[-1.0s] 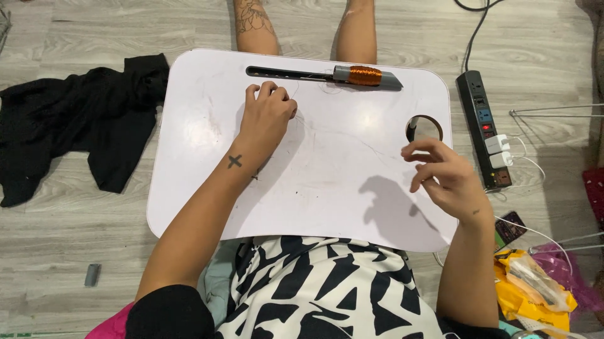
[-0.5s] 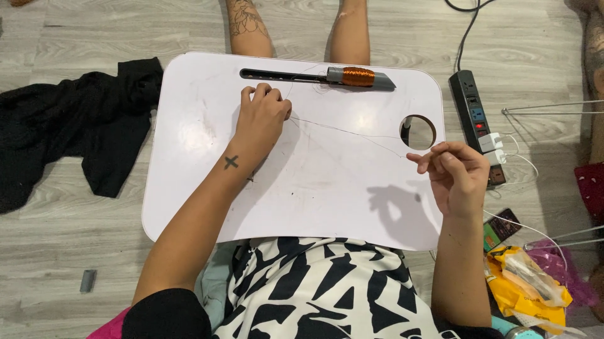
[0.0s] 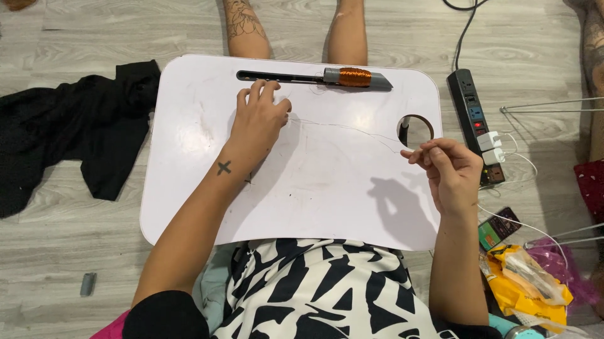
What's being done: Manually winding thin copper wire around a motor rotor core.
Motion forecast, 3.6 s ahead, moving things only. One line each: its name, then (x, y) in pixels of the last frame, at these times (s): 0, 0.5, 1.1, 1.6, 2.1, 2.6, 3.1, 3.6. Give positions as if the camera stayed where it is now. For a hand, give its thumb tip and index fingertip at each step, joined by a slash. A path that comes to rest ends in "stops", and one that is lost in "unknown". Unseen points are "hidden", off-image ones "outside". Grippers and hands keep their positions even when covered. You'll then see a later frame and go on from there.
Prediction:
thin copper wire strand: (345, 127) (320, 128) (313, 131) (309, 134) stops
left hand: (281, 118)/(285, 110) (363, 153)/(370, 154) (371, 158)/(371, 157) (372, 162)/(372, 161) (369, 160)/(367, 160) (367, 158)/(364, 159) (367, 161)/(367, 164) (360, 159)/(363, 163)
right hand: (434, 149)/(425, 144) (419, 148)/(407, 145) (388, 165)/(392, 154) (381, 164)/(391, 160) (377, 177)/(387, 166) (376, 173)/(395, 159) (377, 170)/(390, 155) (383, 176)/(388, 159)

